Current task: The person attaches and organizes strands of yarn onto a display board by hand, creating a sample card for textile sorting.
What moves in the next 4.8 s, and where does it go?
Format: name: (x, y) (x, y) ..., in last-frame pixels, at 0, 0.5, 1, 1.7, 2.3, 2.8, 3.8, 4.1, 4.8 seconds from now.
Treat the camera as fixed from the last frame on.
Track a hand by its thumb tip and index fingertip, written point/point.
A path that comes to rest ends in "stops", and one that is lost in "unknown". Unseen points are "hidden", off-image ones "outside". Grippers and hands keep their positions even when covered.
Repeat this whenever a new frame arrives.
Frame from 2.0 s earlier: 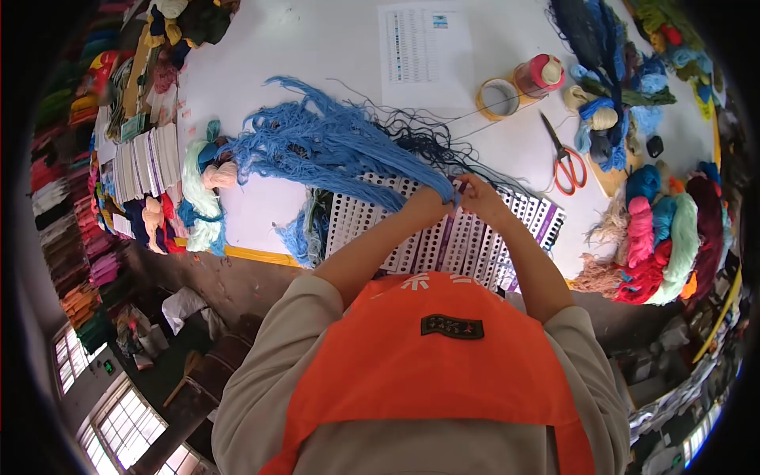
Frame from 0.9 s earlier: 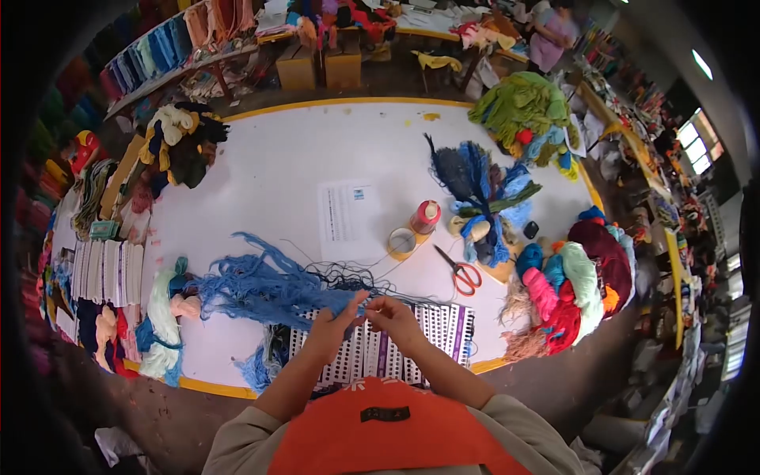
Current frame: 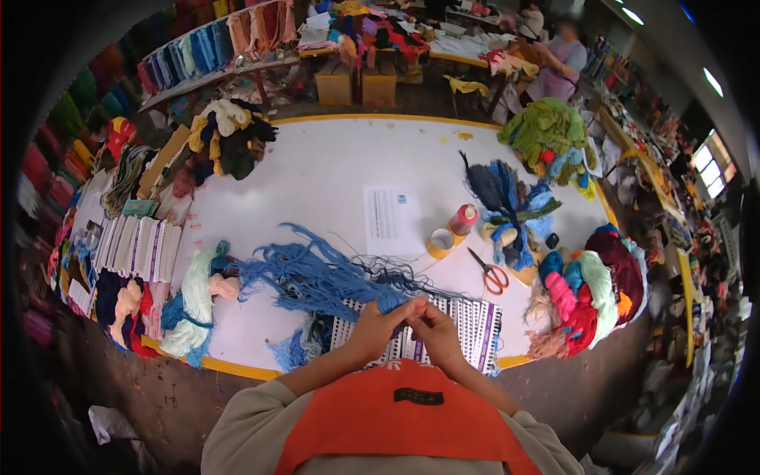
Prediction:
left hand: (411, 304)/(420, 304) (399, 315)/(409, 316) stops
right hand: (409, 316)/(407, 311) (402, 327)/(398, 321) stops

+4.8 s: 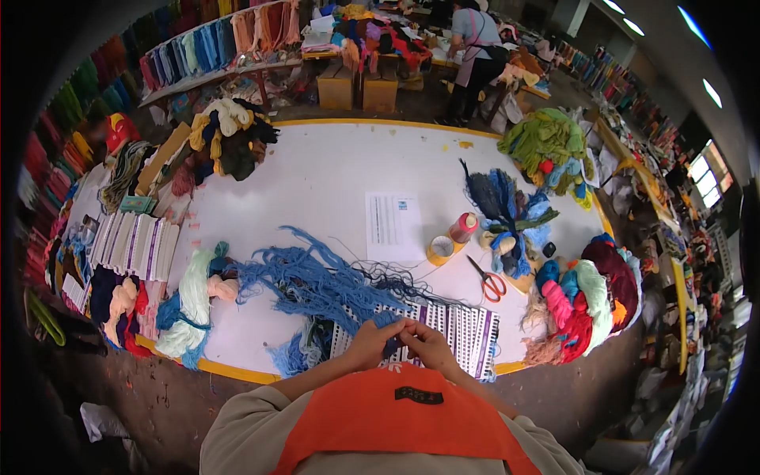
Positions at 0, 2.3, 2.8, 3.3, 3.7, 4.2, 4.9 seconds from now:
bundle of blue yarn strands: (324, 286) (324, 287) (324, 287) (324, 287) (324, 287) (341, 290) (354, 295)
left hand: (401, 322)/(410, 324) (400, 324)/(409, 328) (400, 325)/(409, 330) (400, 325)/(411, 329) (401, 324)/(412, 328) (400, 347)/(409, 331) (403, 327)/(412, 331)

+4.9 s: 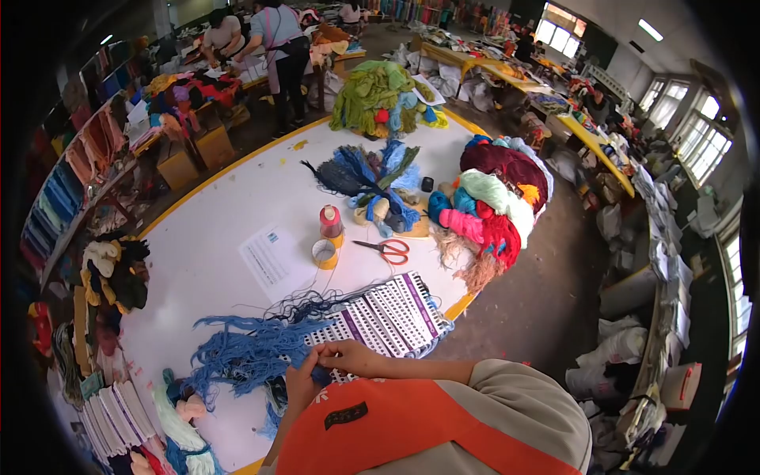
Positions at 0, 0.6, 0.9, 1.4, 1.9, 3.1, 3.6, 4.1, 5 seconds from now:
bundle of blue yarn strands: (255, 353) (258, 358) (258, 360) (260, 369) (256, 371) (253, 374) (248, 374) (261, 371) (281, 366)
left hand: (312, 352)/(324, 349) (316, 356)/(327, 353) (321, 359)/(332, 355) (322, 371)/(333, 367) (318, 375)/(328, 372) (341, 397)/(343, 383) (334, 396)/(340, 387) (332, 378)/(343, 381) (329, 359)/(337, 358)
right hand: (321, 361)/(319, 361) (325, 365)/(328, 368) (330, 367)/(330, 370) (330, 378)/(329, 380) (326, 385)/(326, 387) (338, 393)/(331, 384) (335, 396)/(331, 392) (417, 421)/(415, 416) (453, 443)/(446, 438)

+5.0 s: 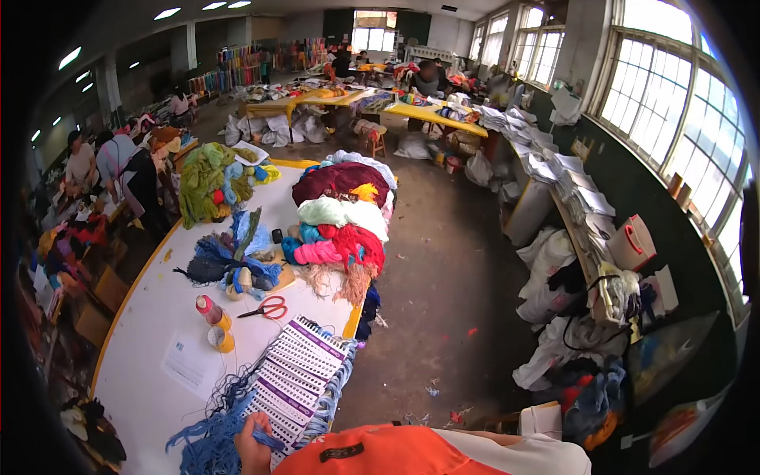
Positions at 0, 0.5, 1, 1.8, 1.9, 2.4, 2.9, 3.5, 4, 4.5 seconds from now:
bundle of blue yarn strands: (216, 439) (215, 437) (212, 434) (206, 440) (206, 442) (203, 442) (163, 442) (165, 451) stops
left hand: (247, 417)/(255, 414) (241, 420)/(248, 416) (245, 421)/(252, 418) (249, 433)/(256, 431) (249, 434)/(257, 432) (240, 435)/(247, 432) (166, 405)/(181, 395) (179, 412)/(187, 402) (173, 413)/(192, 402) (177, 414)/(200, 401)
right hand: (411, 437)/(402, 436) (402, 406)/(392, 405) (408, 388)/(400, 386) (414, 396)/(411, 392) (416, 394)/(414, 390) (411, 348)/(412, 343) (320, 386)/(321, 381) (193, 413)/(193, 413) (195, 403)/(196, 405) (200, 409)/(202, 411)

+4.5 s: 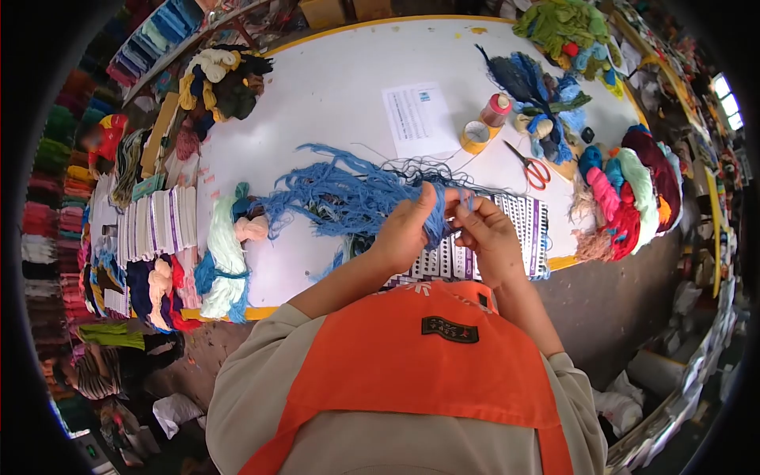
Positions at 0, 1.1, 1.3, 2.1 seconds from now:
bundle of blue yarn strands: (351, 197) (355, 193) (357, 193) (423, 194)
left hand: (430, 184)/(467, 199) (439, 188)/(463, 202) (448, 193)/(465, 200) (244, 146)/(247, 149)
right hand: (461, 209)/(459, 212) (479, 203)/(473, 203) (471, 208)/(465, 211) (631, 251)/(630, 258)

